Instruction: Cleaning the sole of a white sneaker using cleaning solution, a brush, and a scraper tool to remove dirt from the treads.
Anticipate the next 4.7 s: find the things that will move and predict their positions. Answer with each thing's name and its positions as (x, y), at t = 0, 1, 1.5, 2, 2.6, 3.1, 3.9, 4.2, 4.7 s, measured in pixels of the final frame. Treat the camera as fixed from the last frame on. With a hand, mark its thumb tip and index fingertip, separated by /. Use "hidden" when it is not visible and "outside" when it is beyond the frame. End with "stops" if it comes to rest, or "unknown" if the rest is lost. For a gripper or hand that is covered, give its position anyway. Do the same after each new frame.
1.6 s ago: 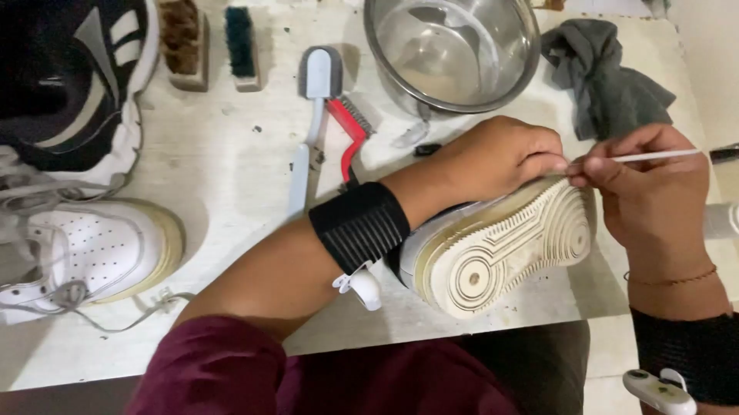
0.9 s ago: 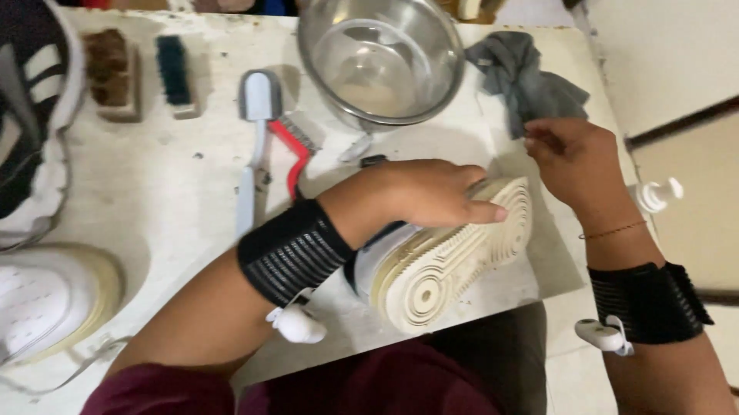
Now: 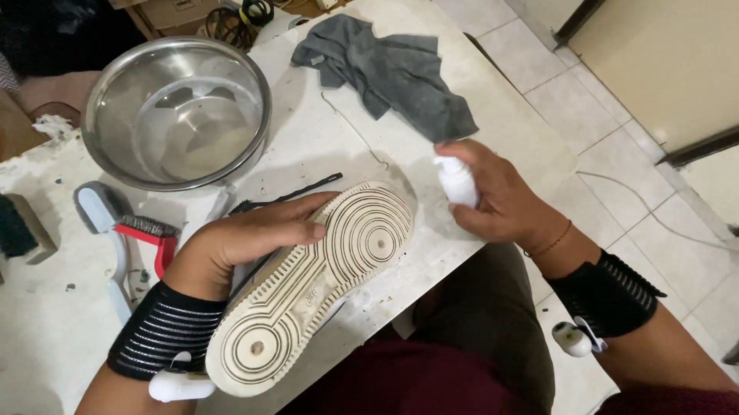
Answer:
white sneaker with cream sole: (312, 286) (319, 286) (322, 285) (323, 289) (348, 282) (312, 289) (314, 286) (319, 284) (320, 284)
white foam pump bottle: (457, 184) (496, 120) (438, 139) stops
red and black scrub brush: (164, 246) (164, 246) (164, 246) (155, 245) (69, 206) (445, 100) (450, 160) (411, 202) (402, 224)
left hand: (328, 229)/(353, 194) (324, 228)/(358, 204) (324, 226)/(333, 252) (283, 213)/(313, 217) (329, 213)/(348, 209) (321, 230)/(349, 226) (332, 209)/(356, 213) (332, 204)/(358, 215) (334, 201)/(357, 210)
right hand: (454, 206)/(442, 145) (492, 129)/(509, 79) (391, 121)/(391, 108) (177, 246)/(175, 252) (55, 198)/(41, 207) (415, 132)/(460, 128) (464, 90)/(490, 85) (412, 141)/(433, 137) (384, 220)/(424, 194)

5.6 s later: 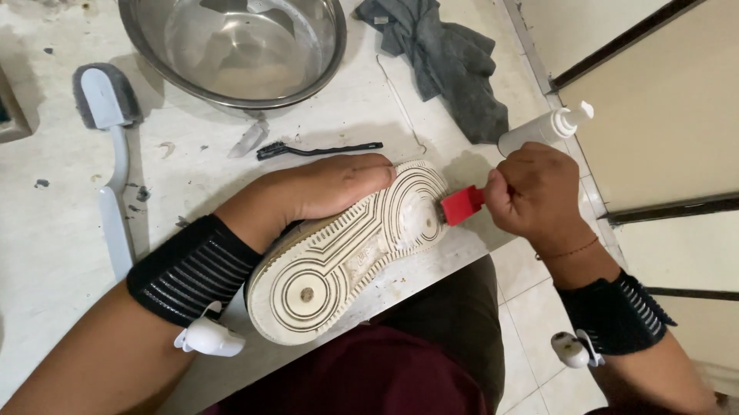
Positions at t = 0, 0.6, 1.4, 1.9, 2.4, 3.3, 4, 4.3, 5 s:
white sneaker with cream sole: (349, 251) (350, 254) (349, 252) (357, 252) stops
red and black scrub brush: (483, 198) (433, 231) (423, 204) (440, 159) (426, 187) (439, 201) (451, 159) (440, 202) (455, 172)
left hand: (396, 168)/(395, 187) (398, 173)/(398, 186) (376, 152)/(386, 177) (385, 151)/(376, 195) (388, 151)/(385, 193) (388, 152)/(378, 198) (392, 154)/(374, 198) (390, 156)/(378, 200) (391, 154)/(371, 196)
right hand: (494, 176)/(511, 200) (447, 203)/(470, 227) (431, 175)/(467, 199) (456, 124)/(484, 156) (433, 155)/(470, 182) (452, 164)/(494, 196) (479, 127)/(511, 157) (451, 160)/(489, 187) (480, 143)/(514, 174)

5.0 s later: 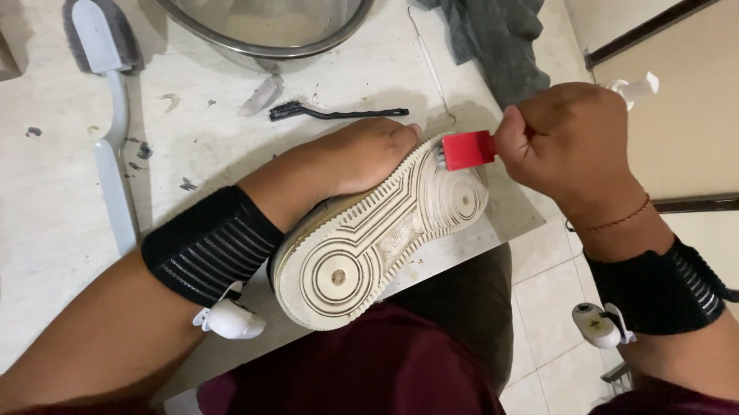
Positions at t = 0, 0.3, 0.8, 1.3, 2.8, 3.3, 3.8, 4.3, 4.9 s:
red and black scrub brush: (487, 146) (490, 148) (470, 175) (468, 143) (495, 156) (484, 159) (498, 168) (502, 185) (510, 188)
left hand: (419, 120)/(394, 168) (418, 121)/(398, 171) (417, 123)/(400, 175) (415, 121)/(398, 172) (415, 123)/(393, 167) (422, 127)/(411, 170) (415, 123)/(407, 168) (416, 124)/(404, 171) (419, 126)/(395, 168)
right hand: (519, 114)/(556, 152) (524, 116)/(556, 152) (487, 132)/(529, 168) (491, 101)/(537, 135) (526, 127)/(554, 171) (511, 137)/(517, 173) (528, 142)/(554, 176) (531, 162)/(555, 200) (540, 164)/(569, 196)

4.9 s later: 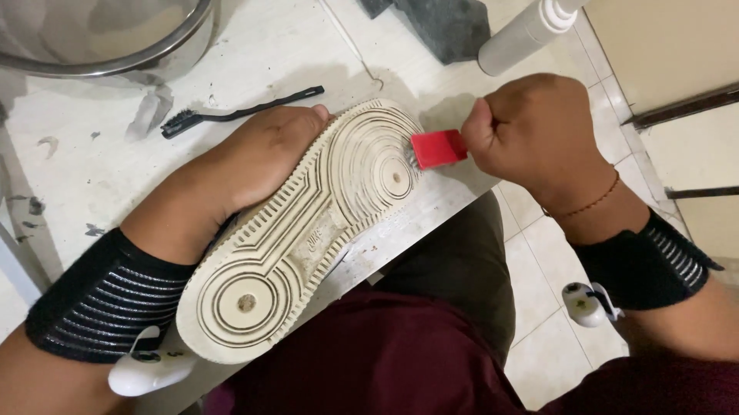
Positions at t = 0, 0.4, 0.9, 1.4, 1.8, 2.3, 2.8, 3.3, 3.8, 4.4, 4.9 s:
white sneaker with cream sole: (300, 231) (299, 230) (301, 231) (301, 230) (300, 232) (304, 230) (307, 230) (327, 210) stops
red and black scrub brush: (458, 145) (461, 149) (460, 170) (448, 144) (456, 170) (455, 181) (459, 166) (451, 149) (446, 149) (426, 141) (440, 152)
left hand: (325, 102)/(312, 156) (322, 104)/(312, 155) (325, 103)/(322, 158) (324, 104)/(318, 159) (324, 105)/(311, 160) (326, 104)/(323, 162) (316, 108)/(333, 148) (290, 95)/(294, 142) (289, 99)/(291, 143) (285, 108)/(297, 144) (293, 99)/(308, 143)
right hand: (485, 110)/(522, 139) (486, 115)/(526, 143) (479, 132)/(522, 159) (477, 110)/(515, 140) (487, 139)/(527, 175) (496, 147)/(530, 191) (496, 136)/(528, 182) (485, 121)/(514, 164) (479, 122)/(508, 158) (455, 109)/(491, 141) (474, 118)/(508, 146)

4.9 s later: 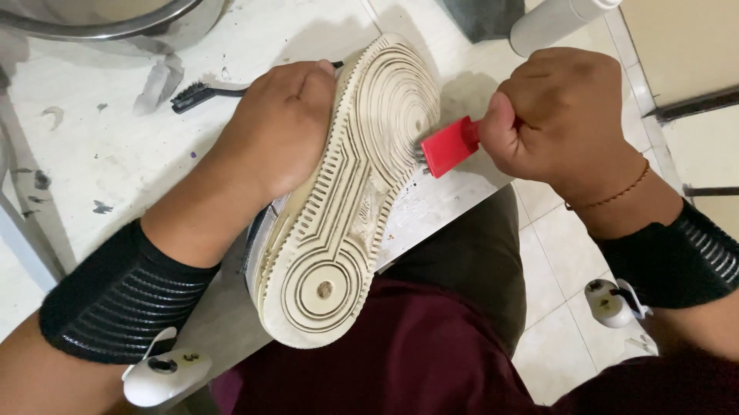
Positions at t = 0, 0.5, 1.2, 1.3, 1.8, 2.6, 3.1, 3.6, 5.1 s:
white sneaker with cream sole: (342, 194) (340, 190) (307, 215) (303, 217) (306, 213) (311, 215) (308, 217) (308, 215) (313, 218)
red and black scrub brush: (469, 136) (439, 104) (511, 84) (494, 95) (480, 127) (480, 136) (487, 149) (475, 134) (419, 101)
left hand: (315, 72)/(329, 121) (310, 76)/(316, 119) (340, 86)/(355, 145) (346, 102)/(357, 143) (342, 81)/(365, 132) (347, 97)/(372, 138) (343, 91)/(362, 147) (345, 93)/(372, 138) (341, 96)/(325, 145)
right hand: (509, 100)/(545, 132) (475, 60)/(515, 93) (534, 37)/(569, 103) (489, 95)/(541, 129) (488, 109)/(544, 141) (489, 116)/(546, 148) (498, 132)/(557, 160) (483, 118)/(540, 150) (428, 75)/(489, 104)

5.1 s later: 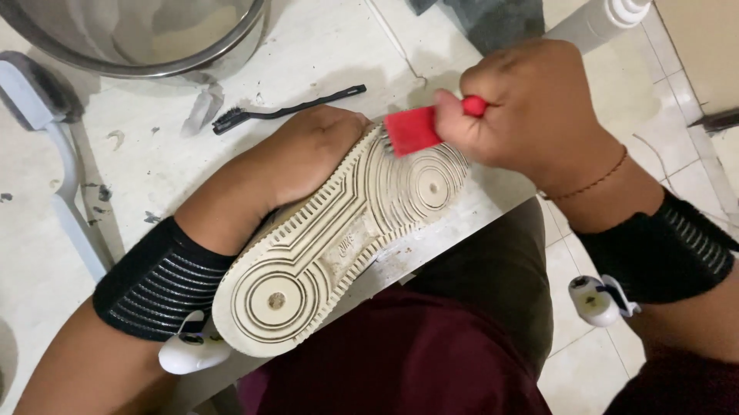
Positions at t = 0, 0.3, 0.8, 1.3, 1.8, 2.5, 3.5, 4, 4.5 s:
red and black scrub brush: (436, 122) (460, 189) (416, 182) (431, 205) (440, 208) (478, 162) (434, 72) (432, 58) (432, 58)
gray cleaning cloth: (499, 23) (499, 23) (499, 23) (499, 23) (499, 23) (499, 23) (499, 23) outside (342, 155)
left hand: (362, 120)/(346, 164) (361, 122)/(335, 158) (363, 122)/(339, 157) (365, 121)/(335, 149) (369, 125)/(344, 157) (366, 137)/(374, 158) (380, 117)/(384, 142) (368, 125)/(383, 157) (365, 126)/(372, 157)
right hand: (445, 98)/(505, 124) (457, 167)/(528, 182) (419, 144)/(496, 158) (426, 181)/(507, 184) (436, 180)/(513, 190) (483, 141)/(537, 169) (447, 64)/(449, 63) outside (367, 250)/(340, 188)

